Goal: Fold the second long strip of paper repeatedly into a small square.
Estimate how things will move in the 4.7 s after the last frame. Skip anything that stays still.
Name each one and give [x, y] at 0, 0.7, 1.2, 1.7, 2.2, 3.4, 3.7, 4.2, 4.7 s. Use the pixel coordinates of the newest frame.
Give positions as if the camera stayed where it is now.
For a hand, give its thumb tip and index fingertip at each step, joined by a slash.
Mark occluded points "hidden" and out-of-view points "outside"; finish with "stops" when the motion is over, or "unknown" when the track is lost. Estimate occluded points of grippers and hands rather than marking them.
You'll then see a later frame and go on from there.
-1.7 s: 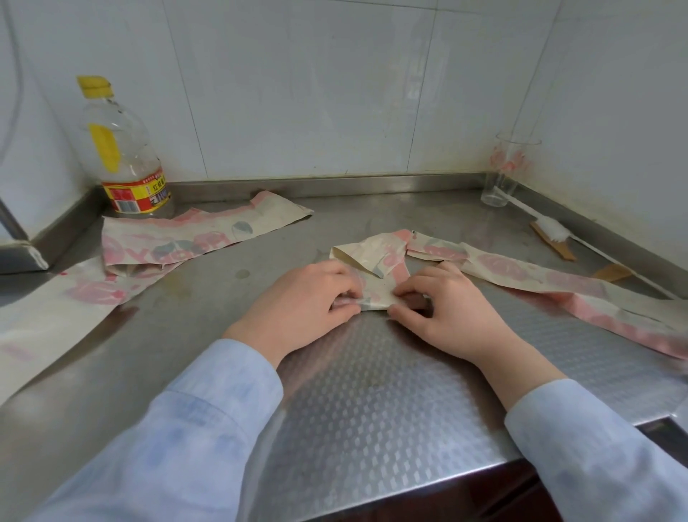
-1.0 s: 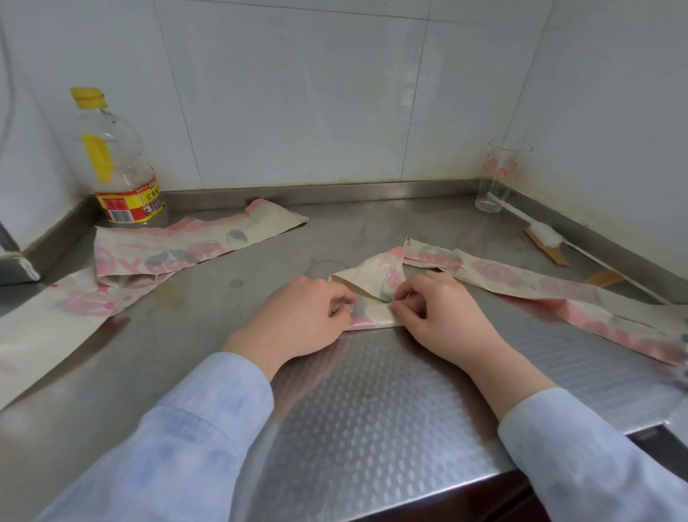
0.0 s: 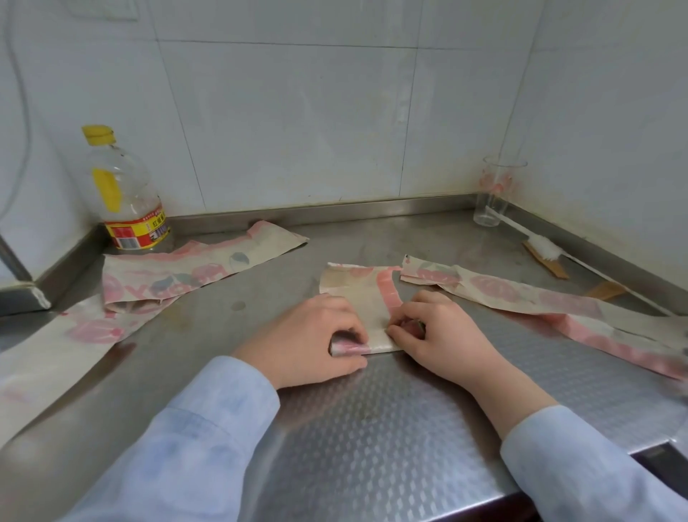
folded cream paper strip with pink edge: [363, 312] [369, 315] [374, 321] [363, 307] [366, 306] [363, 307] [368, 312] stops
left hand: [369, 357]/[364, 338] [359, 319]/[341, 337] [363, 319]/[344, 326] [358, 319]/[341, 298] [356, 339]/[357, 324] [349, 325]/[354, 312] [346, 307]/[351, 309] [333, 313]/[347, 316] [344, 310]/[347, 311]
right hand: [391, 329]/[390, 329] [387, 318]/[395, 326] [392, 320]/[405, 319] [378, 346]/[387, 327] [382, 340]/[388, 326] [384, 334]/[388, 318] [395, 312]/[397, 316] [394, 319]/[400, 315] [389, 323]/[391, 312]

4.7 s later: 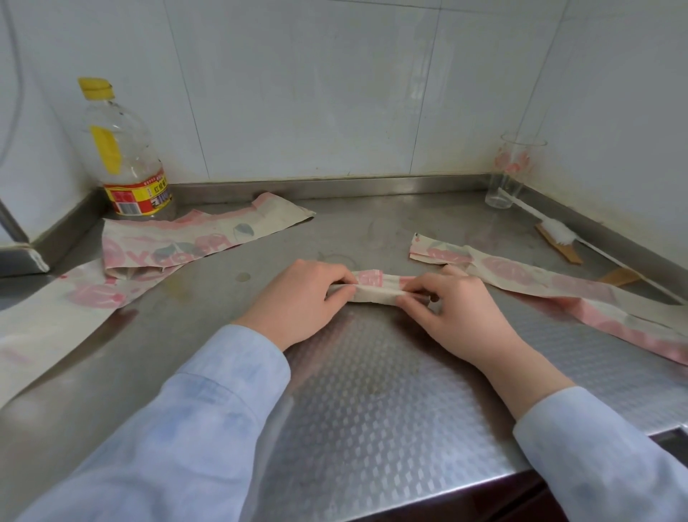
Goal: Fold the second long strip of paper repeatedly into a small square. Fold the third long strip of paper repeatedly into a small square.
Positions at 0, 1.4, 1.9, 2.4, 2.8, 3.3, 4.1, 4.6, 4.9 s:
folded cream paper strip with pink edge: [377, 288] [380, 313] [377, 325] stops
floral paper strip with pink border: [554, 290] [554, 290] [554, 290] [554, 290] [536, 281] [379, 265] [421, 71] hidden [355, 199]
left hand: [354, 285]/[356, 286] [368, 301]/[355, 306] [369, 318]/[357, 315] [362, 284]/[351, 294] [351, 277]/[348, 286] [345, 239]/[330, 206] outside/[348, 19] unknown
right hand: [400, 300]/[401, 289] [402, 305]/[397, 306] [403, 316]/[405, 319] [454, 273]/[454, 259] [445, 255]/[437, 257] [360, 229]/[354, 243] [360, 202]/[421, 72] [479, 67]/[404, 120] [365, 256]/[336, 250]

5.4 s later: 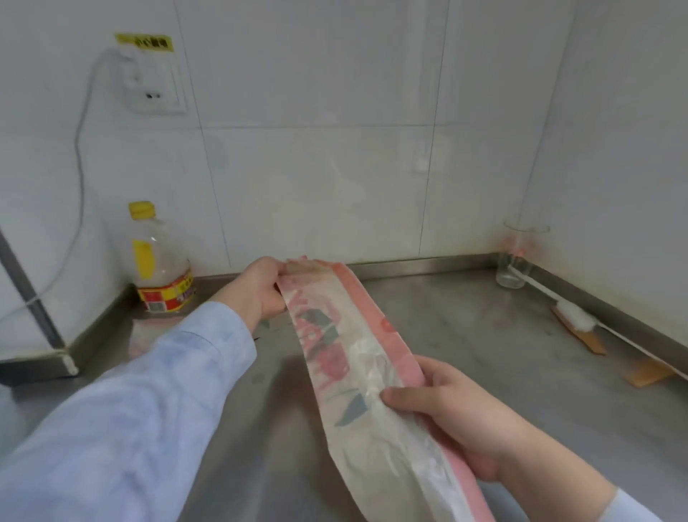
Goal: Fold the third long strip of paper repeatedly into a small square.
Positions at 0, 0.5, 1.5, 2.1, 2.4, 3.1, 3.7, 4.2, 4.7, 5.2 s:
folded cream paper strip with pink edge: [392, 439] [392, 439] hidden outside [388, 513] hidden hidden hidden hidden hidden
floral paper strip with pink border: [365, 387] [379, 357] [383, 387] [387, 454] [391, 446] [394, 400] [392, 405] [388, 419] [392, 409] [392, 408]
left hand: [289, 278]/[305, 262] [344, 272]/[313, 244] [362, 476]/[361, 464] outside/[344, 521] [354, 515]/[353, 493] [393, 468]/[397, 447] [398, 477]/[390, 443] [373, 434]/[352, 468] [376, 436]/[388, 441] [391, 449]/[395, 434]
right hand: [385, 402]/[368, 382] [393, 367]/[402, 324] [447, 412]/[442, 404] outside [429, 515]/[403, 490] [457, 461]/[433, 444] [438, 452]/[430, 444] [441, 438]/[437, 442] [447, 431]/[447, 424] [444, 440]/[444, 436]

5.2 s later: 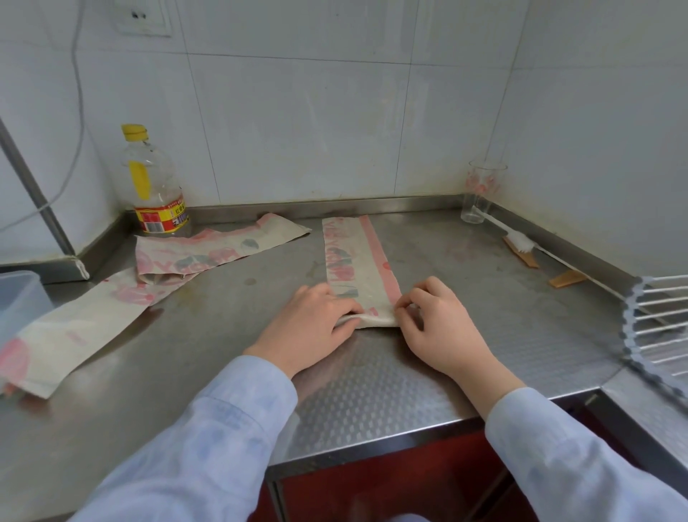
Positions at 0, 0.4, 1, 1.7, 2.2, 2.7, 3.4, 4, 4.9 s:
floral paper strip with pink border: [359, 273] [363, 270] [366, 281] [367, 277] [369, 282] [370, 282] [370, 285] [362, 287] [367, 290]
left hand: [360, 315]/[363, 309] [357, 314]/[360, 303] [352, 309]/[351, 310] [359, 314]/[357, 306] [348, 306]/[355, 302] [359, 318]/[364, 309] [352, 301]/[348, 305] [367, 327]/[367, 318] [333, 306]/[345, 310]
right hand: [400, 311]/[400, 309] [390, 312]/[394, 313] [397, 310]/[404, 313] [391, 318]/[392, 314] [401, 311]/[396, 306] [397, 317]/[397, 326] [400, 307]/[403, 310] [402, 316]/[393, 318] [406, 313]/[394, 312]

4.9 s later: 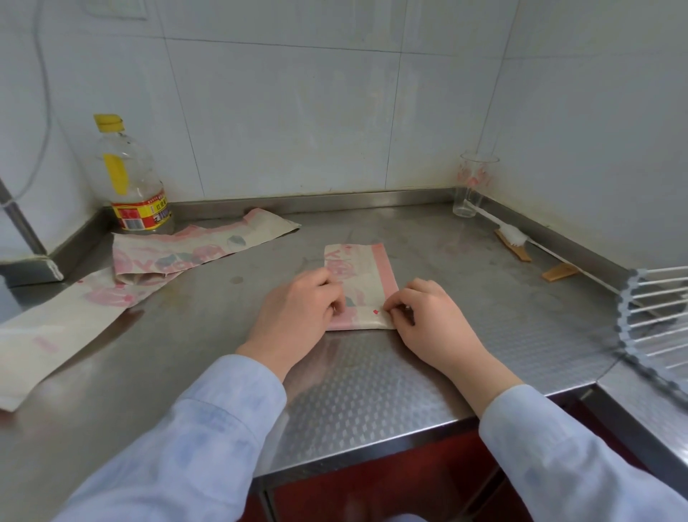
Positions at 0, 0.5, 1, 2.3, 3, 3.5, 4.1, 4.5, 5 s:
floral paper strip with pink border: [358, 287] [362, 287] [359, 283] [361, 288] [360, 299] stops
left hand: [323, 305]/[336, 308] [349, 321]/[353, 316] [349, 312]/[360, 308] [353, 311]/[354, 310] [337, 305]/[342, 299] [354, 314]/[354, 309] [341, 302]/[338, 299] [353, 311]/[351, 308] [353, 308]/[353, 304]
right hand: [399, 310]/[387, 310] [395, 313]/[385, 317] [379, 322]/[375, 310] [377, 318]/[382, 311] [390, 304]/[392, 301] [379, 319]/[381, 312] [391, 304]/[392, 298] [393, 311]/[382, 309] [377, 312]/[379, 311]

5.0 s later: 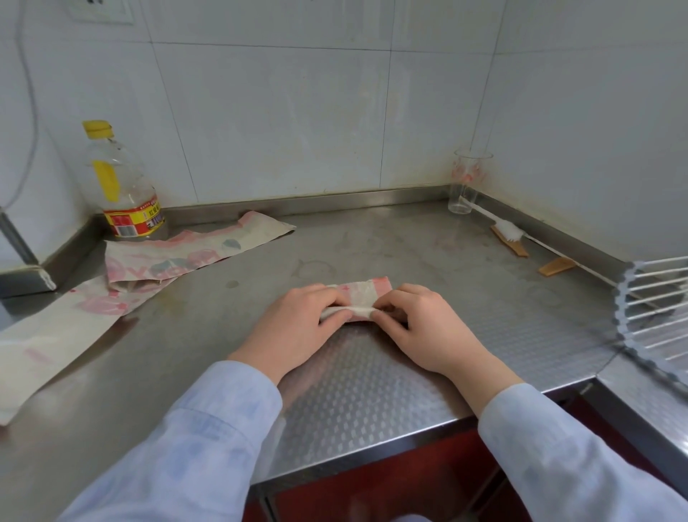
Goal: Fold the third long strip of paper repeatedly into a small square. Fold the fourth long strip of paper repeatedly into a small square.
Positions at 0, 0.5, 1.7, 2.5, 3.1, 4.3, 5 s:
floral paper strip with pink border: [359, 301] [358, 321] [353, 319] [356, 333] [311, 353] [325, 332] [325, 332]
creased rose-print paper strip: [193, 250] [193, 250] [193, 250] [193, 250] [193, 250] [308, 219] [375, 301]
left hand: [350, 309]/[349, 304] [339, 308]/[337, 308] [326, 302]/[329, 295] [379, 369]/[352, 305] [314, 346]/[311, 314] [337, 227]/[344, 222] [326, 251]/[335, 286]
right hand: [374, 313]/[376, 311] [379, 305]/[391, 309] [389, 303]/[394, 305] [363, 341]/[361, 304] [344, 317]/[362, 338] [368, 211]/[341, 236] [368, 275]/[361, 241]

